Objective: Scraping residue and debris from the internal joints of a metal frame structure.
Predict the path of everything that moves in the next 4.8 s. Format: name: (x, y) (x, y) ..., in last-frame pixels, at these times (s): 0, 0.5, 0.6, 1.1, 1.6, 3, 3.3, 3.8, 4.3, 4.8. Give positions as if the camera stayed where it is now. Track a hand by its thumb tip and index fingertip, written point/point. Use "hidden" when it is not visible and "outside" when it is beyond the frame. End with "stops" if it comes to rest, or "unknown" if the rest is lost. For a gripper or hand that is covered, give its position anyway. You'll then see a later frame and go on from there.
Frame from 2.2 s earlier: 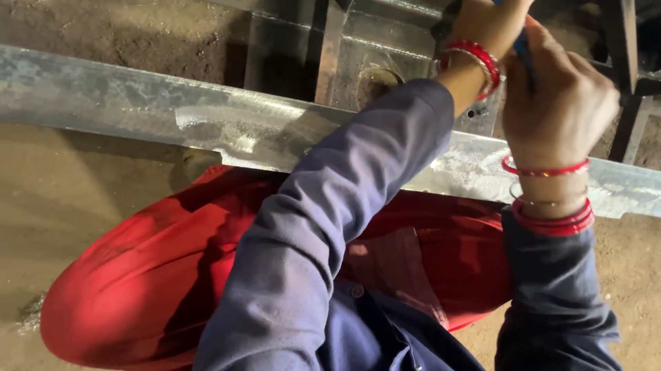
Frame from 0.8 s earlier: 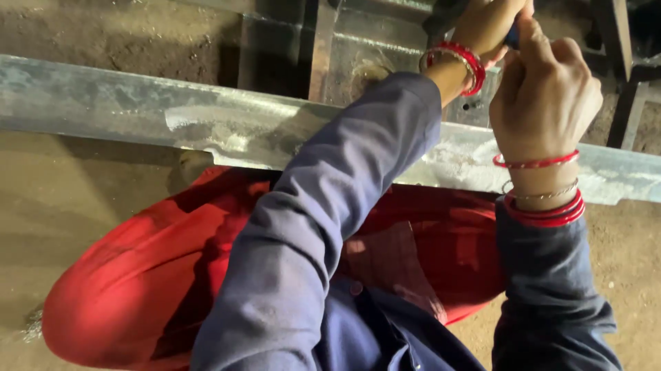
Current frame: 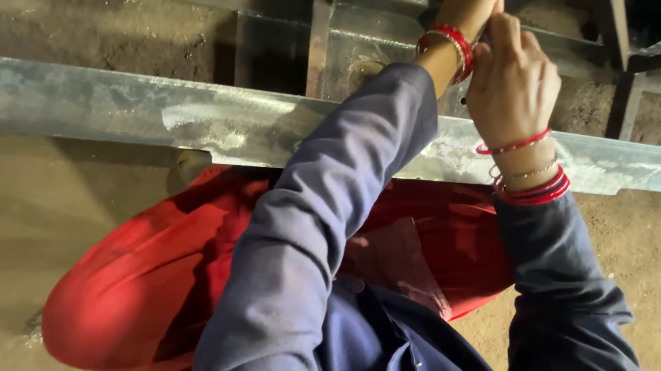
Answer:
blue steel chisel: (479, 18) (467, 13) (465, 12) (481, 16) (498, 20) (530, 38) (532, 39) (527, 36) (551, 40) (527, 40)
left hand: (505, 3)/(494, 33) (498, 16)/(490, 39) (502, 21)/(493, 40) (515, 24)/(501, 46) (511, 41)/(497, 58) (533, 55)/(517, 67) (539, 52)/(526, 59) (535, 52)/(527, 48) (564, 71)/(545, 79) (565, 59)/(546, 77)
right hand: (487, 45)/(497, 28) (479, 65)/(491, 41) (477, 69)/(491, 49) (479, 71)/(495, 55) (485, 80)/(499, 65) (511, 87)/(521, 73) (521, 72)/(522, 76) (524, 76)/(518, 82) (515, 117)/(512, 112) (533, 87)/(539, 83)

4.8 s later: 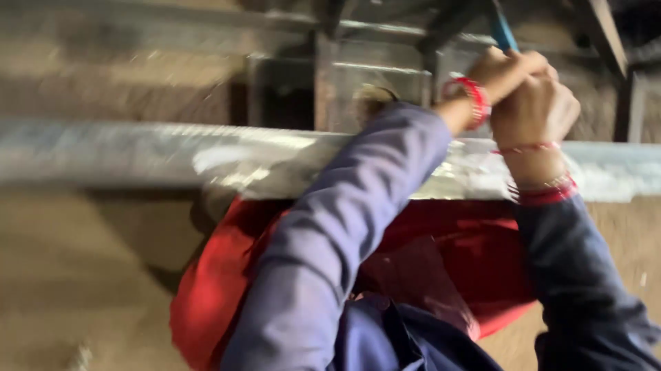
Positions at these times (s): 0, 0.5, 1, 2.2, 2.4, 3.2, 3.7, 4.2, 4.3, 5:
blue steel chisel: (507, 43) (505, 48) (490, 49) (497, 58) (498, 60) (448, 24) (439, 32) (421, 26) (408, 16) (419, 10)
left hand: (547, 56)/(532, 75) (534, 60)/(512, 76) (507, 61)/(496, 77) (482, 75)/(479, 86) (478, 70)/(484, 67) (429, 27)/(434, 4) outside/(413, 13) outside/(419, 11) outside/(424, 17) outside/(407, 4)
right hand: (518, 86)/(524, 82) (505, 77)/(513, 70) (485, 95)/(496, 82) (477, 89)/(491, 82) (488, 97)/(514, 78) (461, 40)/(461, 28) (454, 60)/(463, 48) (442, 59)/(436, 44) (440, 52)/(432, 40) (441, 50)/(429, 39)

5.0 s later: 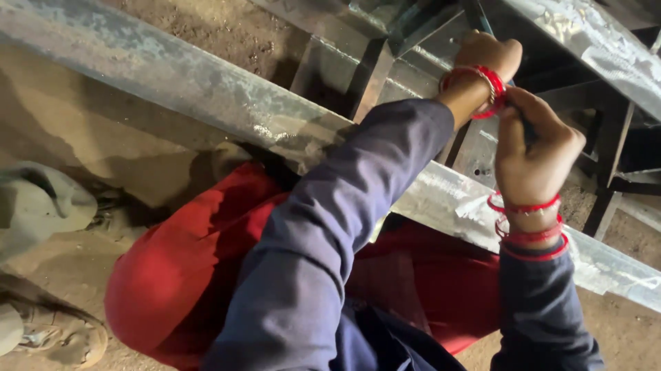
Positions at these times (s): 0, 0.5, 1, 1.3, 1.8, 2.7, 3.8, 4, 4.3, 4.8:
blue steel chisel: (496, 60) (506, 83) (519, 77) (536, 91) (490, 76) (526, 88) (536, 89) (517, 91) (496, 94) (466, 61)
left hand: (503, 47)/(476, 49) (506, 45)/(499, 57) (517, 55)/(507, 71) (525, 50)/(517, 73) (523, 53)/(520, 83) (519, 49)/(512, 67) (524, 41)/(513, 74) (511, 35)/(504, 58) (502, 31)/(493, 53) (511, 58)/(477, 78)
right hand: (513, 109)/(507, 92) (521, 107)/(511, 90) (543, 115)/(530, 102) (551, 110)/(535, 95) (522, 94)/(510, 86) (547, 116)/(530, 102) (557, 115)/(539, 103) (530, 116)/(525, 97) (492, 97)/(497, 74) (479, 109)/(492, 115)

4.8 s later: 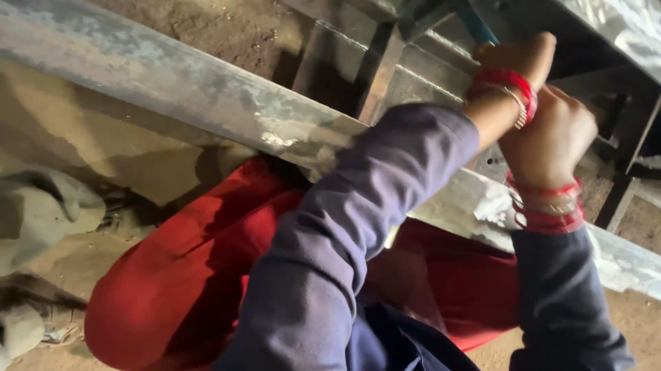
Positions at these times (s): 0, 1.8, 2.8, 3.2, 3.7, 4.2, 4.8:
blue steel chisel: (491, 46) (489, 57) (453, 66) (425, 77) (390, 57) (393, 77) (405, 69)
left hand: (540, 42)/(499, 63) (496, 6)/(488, 33) (479, 63)/(470, 85) (423, 101)/(420, 92) (395, 55)/(384, 69) (407, 71)/(394, 82) (421, 56)/(403, 79)
right hand: (504, 102)/(519, 108) (523, 87)/(563, 62) (451, 95)/(463, 85) (423, 175)/(433, 121) (378, 208)/(393, 128) (392, 218)/(397, 137) (397, 223)/(396, 151)

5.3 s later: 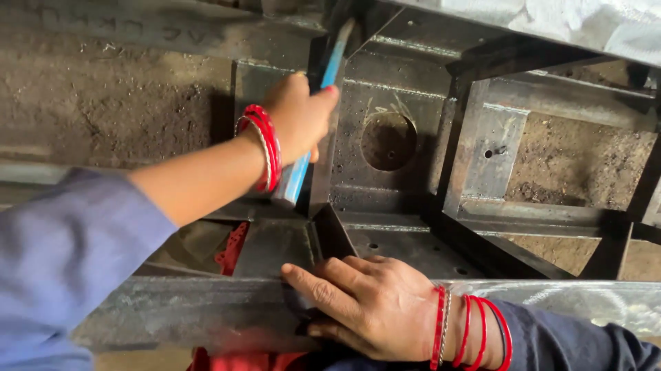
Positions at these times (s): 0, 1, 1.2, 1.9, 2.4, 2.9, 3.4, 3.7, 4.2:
blue steel chisel: (318, 108) (318, 103) (330, 116) (333, 116) (332, 116) (337, 110) (330, 111) (327, 111) (300, 112)
left hand: (336, 88)/(321, 111) (335, 80)/(325, 97) (348, 94)/(333, 111) (349, 94)/(338, 113) (347, 97)/(333, 119) (357, 88)/(347, 105) (342, 85)/(334, 106) (340, 88)/(327, 101) (331, 64)/(319, 90)
right hand: (317, 335)/(288, 264) (329, 336)/(301, 267) (328, 337)/(301, 266) (325, 338)/(299, 270) (325, 337)/(298, 269) (323, 333)/(297, 264) (324, 332)/(298, 266) (325, 327)/(301, 261) (326, 325)/(302, 258)

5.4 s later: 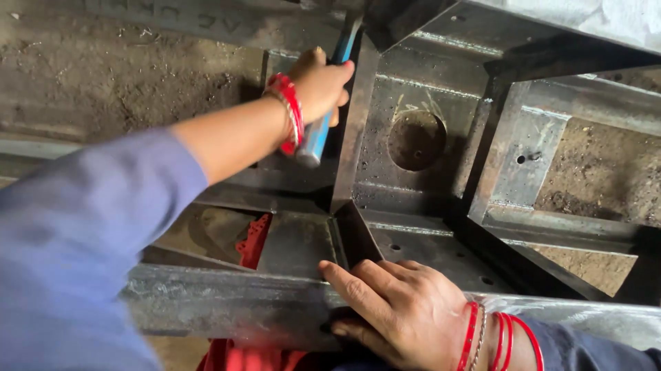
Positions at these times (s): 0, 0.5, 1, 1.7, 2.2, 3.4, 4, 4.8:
blue steel chisel: (330, 88) (333, 97) (331, 101) (322, 106) (330, 103) (308, 89) (291, 86) (306, 88)
left hand: (351, 61)/(335, 76) (352, 70)/(335, 80) (346, 83)/(327, 83) (350, 63)/(322, 55) (357, 69)/(340, 84) (329, 48)/(312, 62) (316, 47)/(294, 48) (320, 69)/(305, 77)
right hand: (340, 329)/(326, 261) (342, 328)/(326, 260) (343, 327)/(327, 260) (347, 324)/(332, 256) (348, 327)/(338, 258) stops

